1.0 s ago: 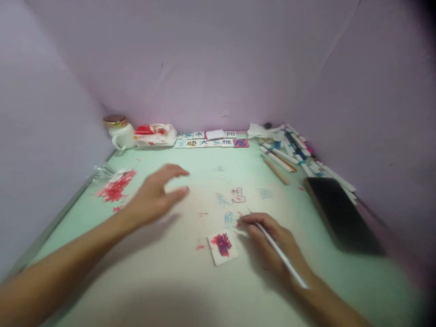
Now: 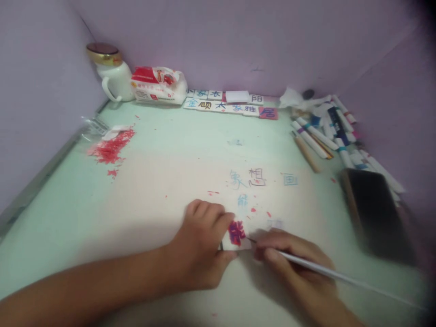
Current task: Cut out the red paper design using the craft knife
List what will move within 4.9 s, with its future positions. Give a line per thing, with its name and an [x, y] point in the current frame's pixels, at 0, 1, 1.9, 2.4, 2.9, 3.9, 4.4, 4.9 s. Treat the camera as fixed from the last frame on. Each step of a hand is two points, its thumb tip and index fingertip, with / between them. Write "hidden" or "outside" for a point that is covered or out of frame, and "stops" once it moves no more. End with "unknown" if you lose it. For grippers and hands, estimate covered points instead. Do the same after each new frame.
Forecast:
silver craft knife: [327, 272] [322, 261] [309, 247] [309, 243] [301, 240] [300, 260] [304, 291] [291, 263]
small white block with red paper design: [236, 234] [237, 235] [236, 236] [236, 237] [235, 237] [238, 273] [236, 291] [230, 258]
left hand: [231, 252]/[235, 226] [234, 253]/[235, 228] [233, 254]/[235, 227] [234, 255]/[235, 229] [232, 254]/[234, 230] [235, 293]/[239, 266] [230, 302]/[234, 282] [226, 277]/[227, 253]
right hand: [263, 247]/[257, 253] [263, 237]/[261, 247] [260, 235]/[258, 251] [263, 232]/[262, 250] [261, 227]/[257, 245] [265, 256]/[265, 269] [266, 278]/[265, 293] [252, 256]/[254, 270]

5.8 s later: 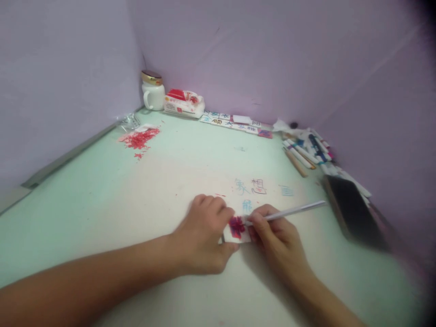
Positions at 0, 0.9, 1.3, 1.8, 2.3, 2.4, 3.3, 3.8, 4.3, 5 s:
silver craft knife: [285, 213] [281, 210] [278, 210] [279, 209] [276, 208] [280, 209] [281, 210] [284, 215] stops
left hand: [233, 243]/[233, 225] [233, 243]/[234, 226] [232, 242]/[236, 225] [233, 243]/[236, 224] [231, 241]/[236, 224] [232, 241]/[237, 224] [232, 241]/[236, 224] [233, 242]/[233, 226] [245, 259]/[241, 219] [229, 242]/[236, 221]

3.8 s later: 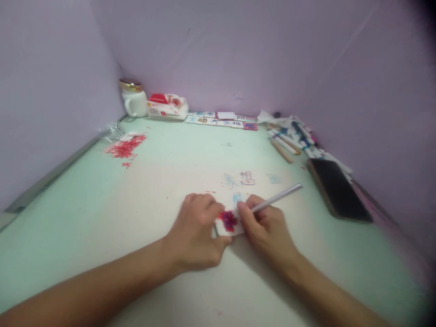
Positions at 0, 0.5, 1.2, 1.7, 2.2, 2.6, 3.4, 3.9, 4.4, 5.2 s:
silver craft knife: [269, 202] [269, 202] [269, 201] [271, 202] [272, 206] [276, 212] [292, 246] [294, 250] [294, 258] [293, 252]
small white block with red paper design: [229, 222] [230, 225] [229, 225] [229, 226] [229, 227] [230, 228] stops
left hand: [227, 235]/[225, 220] [239, 249]/[232, 212] [224, 236]/[228, 215] [227, 237]/[225, 218] [227, 239]/[227, 221] [229, 240]/[226, 222] [230, 243]/[221, 230] [232, 243]/[224, 227] stops
right hand: [240, 202]/[248, 221] [239, 201]/[249, 222] [239, 202]/[249, 223] [240, 203]/[249, 225] [239, 207]/[245, 226] [240, 209]/[250, 232] [242, 224]/[252, 247] [244, 225]/[258, 250] [243, 225]/[263, 250] [244, 220]/[257, 250]

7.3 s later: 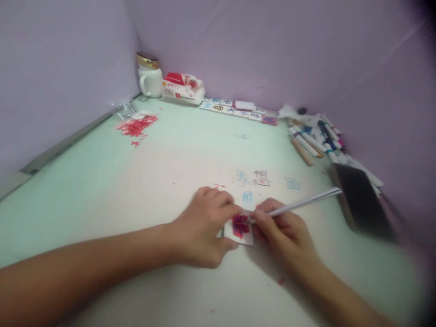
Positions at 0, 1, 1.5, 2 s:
right hand: [254, 209]/[257, 226] [251, 212]/[254, 232] [252, 211]/[257, 233] [252, 209]/[264, 233]

